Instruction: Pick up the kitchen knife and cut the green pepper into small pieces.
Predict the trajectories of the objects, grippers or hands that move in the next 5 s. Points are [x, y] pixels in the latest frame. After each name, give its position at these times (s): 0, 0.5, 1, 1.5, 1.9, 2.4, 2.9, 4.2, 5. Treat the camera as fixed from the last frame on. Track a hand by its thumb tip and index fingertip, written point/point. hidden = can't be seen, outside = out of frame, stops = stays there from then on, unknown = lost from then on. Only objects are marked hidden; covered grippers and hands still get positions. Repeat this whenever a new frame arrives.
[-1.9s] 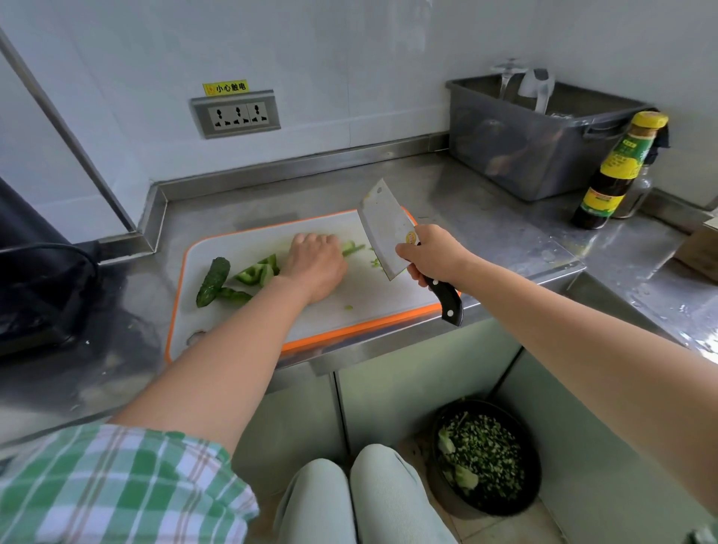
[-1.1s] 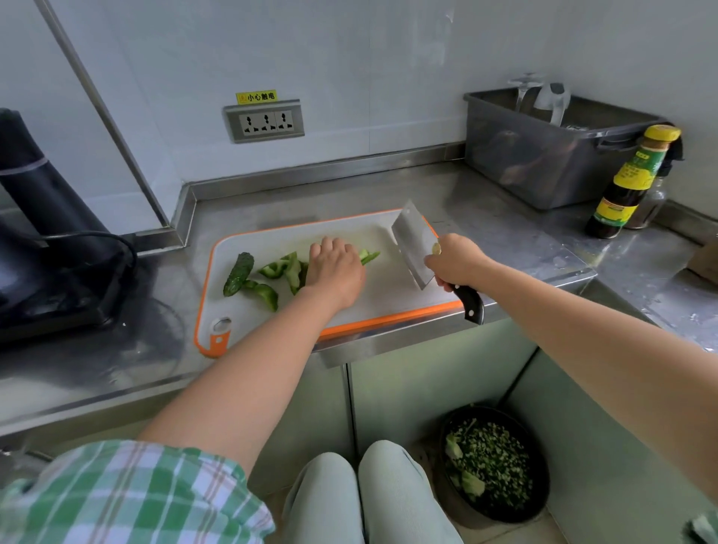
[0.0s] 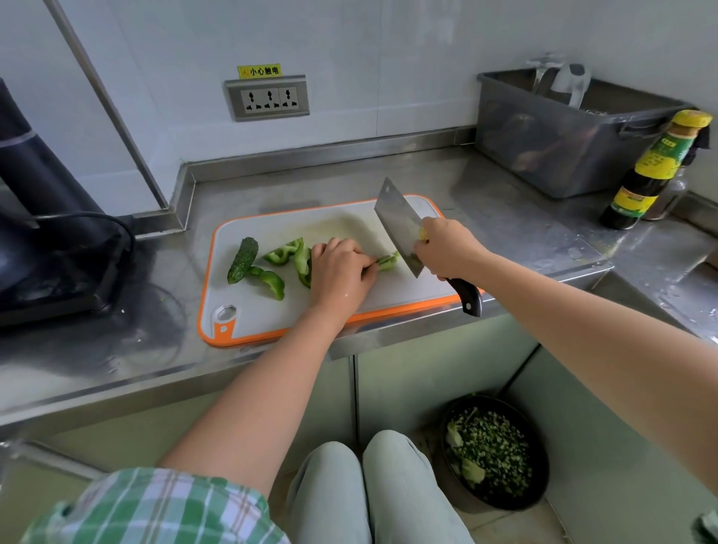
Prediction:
cleaver with black handle: [409, 237] [403, 237] [399, 242] [398, 249] [398, 238] [391, 244] [394, 251] [392, 251] [386, 252]
right hand: [429, 241]/[429, 243] [423, 239]/[424, 244] [418, 246]/[421, 250] [417, 254]/[411, 256] [418, 243]/[418, 244] [413, 254]/[411, 250] [414, 257]/[412, 258] [411, 257]/[409, 257] [407, 261]/[405, 261]

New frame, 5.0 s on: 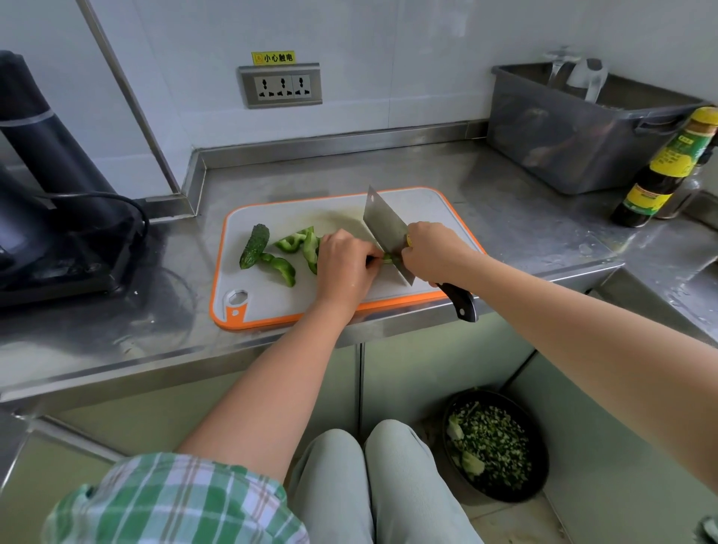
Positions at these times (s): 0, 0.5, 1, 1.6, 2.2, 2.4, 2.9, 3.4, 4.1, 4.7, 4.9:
cleaver with black handle: [397, 242] [398, 240] [400, 231] [397, 234] [390, 237] [394, 236] [390, 235] [381, 244] [379, 242] [380, 247] [383, 237]
bunch of green pepper strips: [386, 257] [382, 258] [381, 258] [380, 258] [377, 257] [376, 259] [374, 259] [371, 261] hidden hidden hidden
left hand: [375, 264]/[382, 262] [370, 264]/[372, 258] [368, 263]/[372, 257] [365, 265]/[371, 259] [368, 265]/[372, 258] [362, 267]/[368, 260] [362, 268]/[369, 263] [362, 270]/[365, 270] stops
right hand: [417, 251]/[416, 251] [421, 247]/[418, 247] [423, 238]/[420, 237] [416, 241]/[416, 241] [410, 246]/[410, 243] [415, 244]/[412, 243] [405, 242]/[408, 243] [401, 253]/[400, 251] [399, 250]/[398, 249] [400, 254]/[398, 253] [404, 247]/[403, 244]

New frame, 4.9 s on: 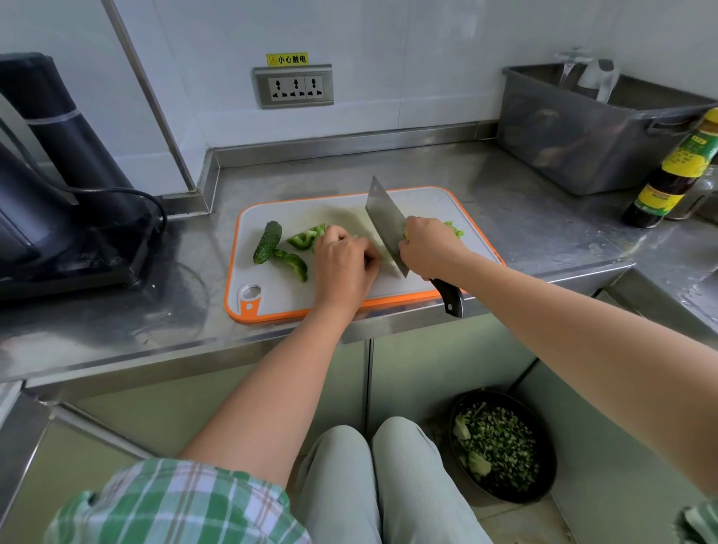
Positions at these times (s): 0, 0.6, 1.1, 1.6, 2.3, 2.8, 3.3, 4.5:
cleaver with black handle: [394, 234] [388, 243] [389, 245] [401, 237] [404, 238] [443, 234] [449, 231] [412, 234]
large green pepper chunk: hidden hidden hidden hidden [348, 249] [354, 249] [372, 247] [375, 248]
left hand: [367, 265]/[374, 263] [370, 262]/[368, 245] [369, 262]/[368, 241] [374, 259]/[367, 242] [353, 258]/[344, 241] [357, 252]/[348, 241] [383, 258]/[375, 241] [373, 243]/[361, 228]
right hand: [414, 244]/[414, 241] [408, 250]/[407, 249] [407, 251]/[406, 253] [425, 247]/[421, 247] [421, 250]/[420, 254] [461, 246]/[455, 252] [465, 241]/[462, 241] [426, 238]/[427, 244]

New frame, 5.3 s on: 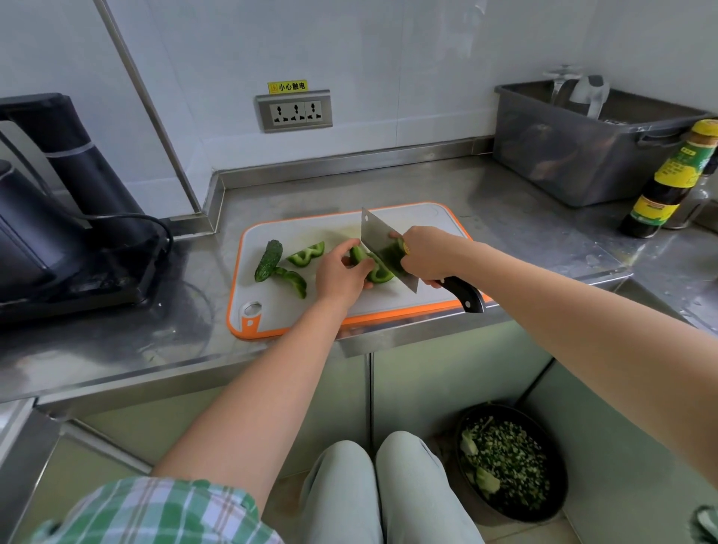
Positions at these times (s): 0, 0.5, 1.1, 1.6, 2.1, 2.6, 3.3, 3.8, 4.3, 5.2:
cleaver with black handle: [396, 255] [397, 256] [405, 239] [397, 251] [400, 256] [389, 254] [395, 256] [381, 255] [391, 242] [382, 247]
large green pepper chunk: [370, 265] [370, 265] [373, 263] [370, 261] [371, 260] [369, 261] [368, 260] [366, 261] [367, 261] [351, 260]
left hand: [369, 259]/[362, 239] [370, 261]/[362, 238] [372, 262]/[361, 238] [390, 280]/[358, 248] [384, 277]/[354, 242] [387, 277]/[362, 246] [382, 278]/[365, 253] [378, 282]/[370, 265] [381, 278]/[357, 245] [367, 279]/[346, 245]
right hand: [418, 258]/[419, 264] [419, 262]/[421, 268] [420, 245]/[423, 249] [418, 256]/[415, 257] [420, 262]/[418, 262] [410, 264]/[408, 262] [419, 262]/[417, 266] [404, 268]/[404, 267] [408, 246]/[413, 253] [396, 256]/[400, 255]

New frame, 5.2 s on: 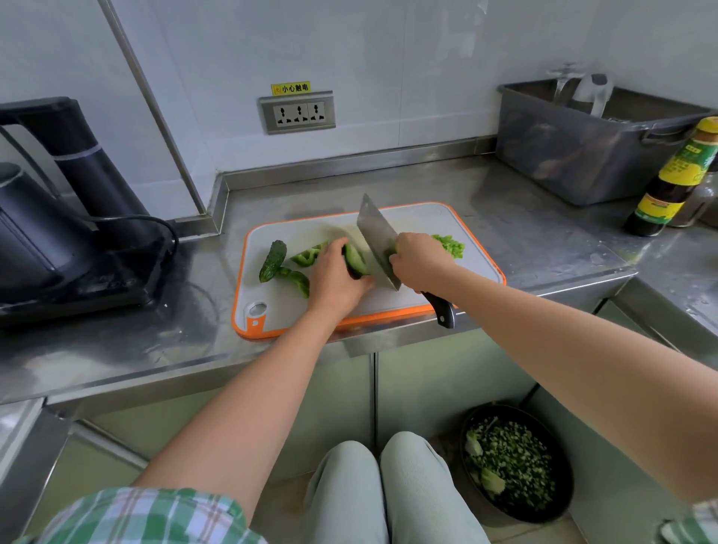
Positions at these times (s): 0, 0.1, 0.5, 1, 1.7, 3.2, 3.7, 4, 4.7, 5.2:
cleaver with black handle: [386, 248] [398, 233] [448, 218] [444, 228] [445, 233] [449, 245] [435, 241] [433, 246] [428, 246] [420, 241]
large green pepper chunk: [355, 260] [349, 263] hidden hidden [323, 269] stops
bunch of green pepper strips: [386, 264] [386, 264] [398, 261] [397, 262] [396, 250] [403, 256] [398, 263] stops
left hand: [371, 280]/[350, 245] [361, 279]/[340, 242] [370, 262]/[400, 237] [386, 260]/[390, 250] [376, 248]/[372, 242] [387, 255]/[379, 246] [399, 268]/[390, 257] [400, 267]/[392, 260] [391, 272]/[390, 266] [390, 272]/[391, 267]
right hand: [400, 257]/[403, 256] [411, 241]/[415, 247] [454, 227]/[460, 235] [452, 237]/[457, 246] [452, 242]/[454, 251] [463, 253]/[464, 254] [451, 250]/[455, 253] [453, 256]/[451, 256] [446, 248]/[446, 250] [436, 245]/[439, 249]

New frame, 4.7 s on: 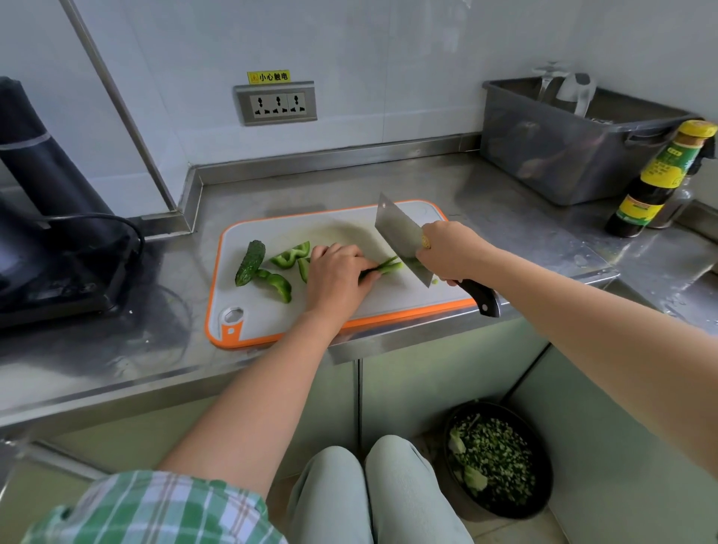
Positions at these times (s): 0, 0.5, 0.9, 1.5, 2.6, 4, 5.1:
cleaver with black handle: [414, 247] [406, 242] [406, 250] [406, 251] [404, 240] [400, 245] [390, 252]
right hand: [433, 249]/[433, 251] [422, 246]/[426, 250] [428, 257]/[425, 258] [427, 257]/[427, 260] [423, 245]/[426, 250] [421, 250]/[421, 254] [406, 257]/[410, 260]

